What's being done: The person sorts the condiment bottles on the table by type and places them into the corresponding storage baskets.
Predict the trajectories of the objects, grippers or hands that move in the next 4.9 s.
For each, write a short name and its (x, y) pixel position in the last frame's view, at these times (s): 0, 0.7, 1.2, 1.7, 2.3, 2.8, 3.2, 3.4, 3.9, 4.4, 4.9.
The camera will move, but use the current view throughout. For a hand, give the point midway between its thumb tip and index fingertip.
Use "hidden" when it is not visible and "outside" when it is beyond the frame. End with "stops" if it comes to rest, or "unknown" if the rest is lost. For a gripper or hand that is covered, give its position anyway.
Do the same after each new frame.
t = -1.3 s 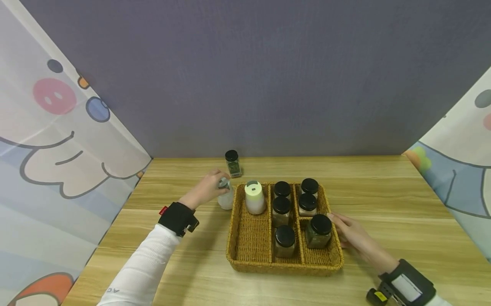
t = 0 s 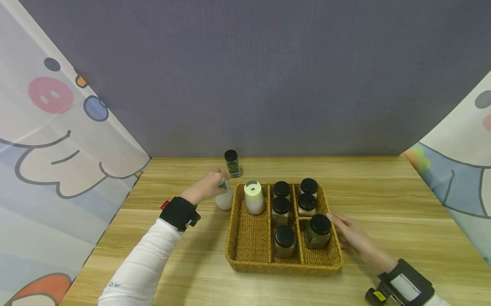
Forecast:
white shaker bottle with grey-blue lid: (224, 196) (224, 190) (222, 187) (223, 187) (230, 195) (238, 203) (247, 212) (250, 215) (254, 220) (256, 223) (257, 226)
left hand: (226, 187) (226, 182) (223, 178) (224, 178) (231, 187) (240, 197) (250, 207) (253, 212) (257, 219) (260, 222) (260, 227)

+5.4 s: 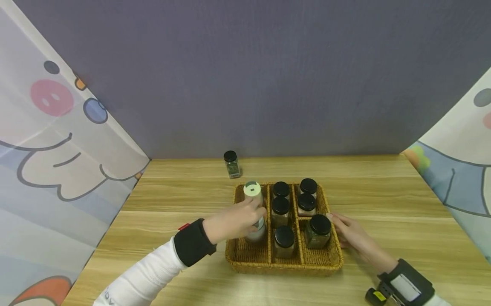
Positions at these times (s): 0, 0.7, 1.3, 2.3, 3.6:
left hand: (260, 230) (260, 229) (259, 227) (259, 210) (237, 166)

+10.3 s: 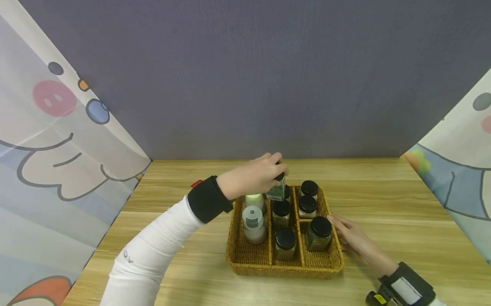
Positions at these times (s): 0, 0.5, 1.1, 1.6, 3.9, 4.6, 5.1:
small green herb jar with black cap: (276, 187) (287, 196) (305, 214) (318, 236) (322, 262) hidden hidden
left hand: (284, 183) (298, 191) (315, 213) (328, 234) (333, 267) (331, 273) (327, 275)

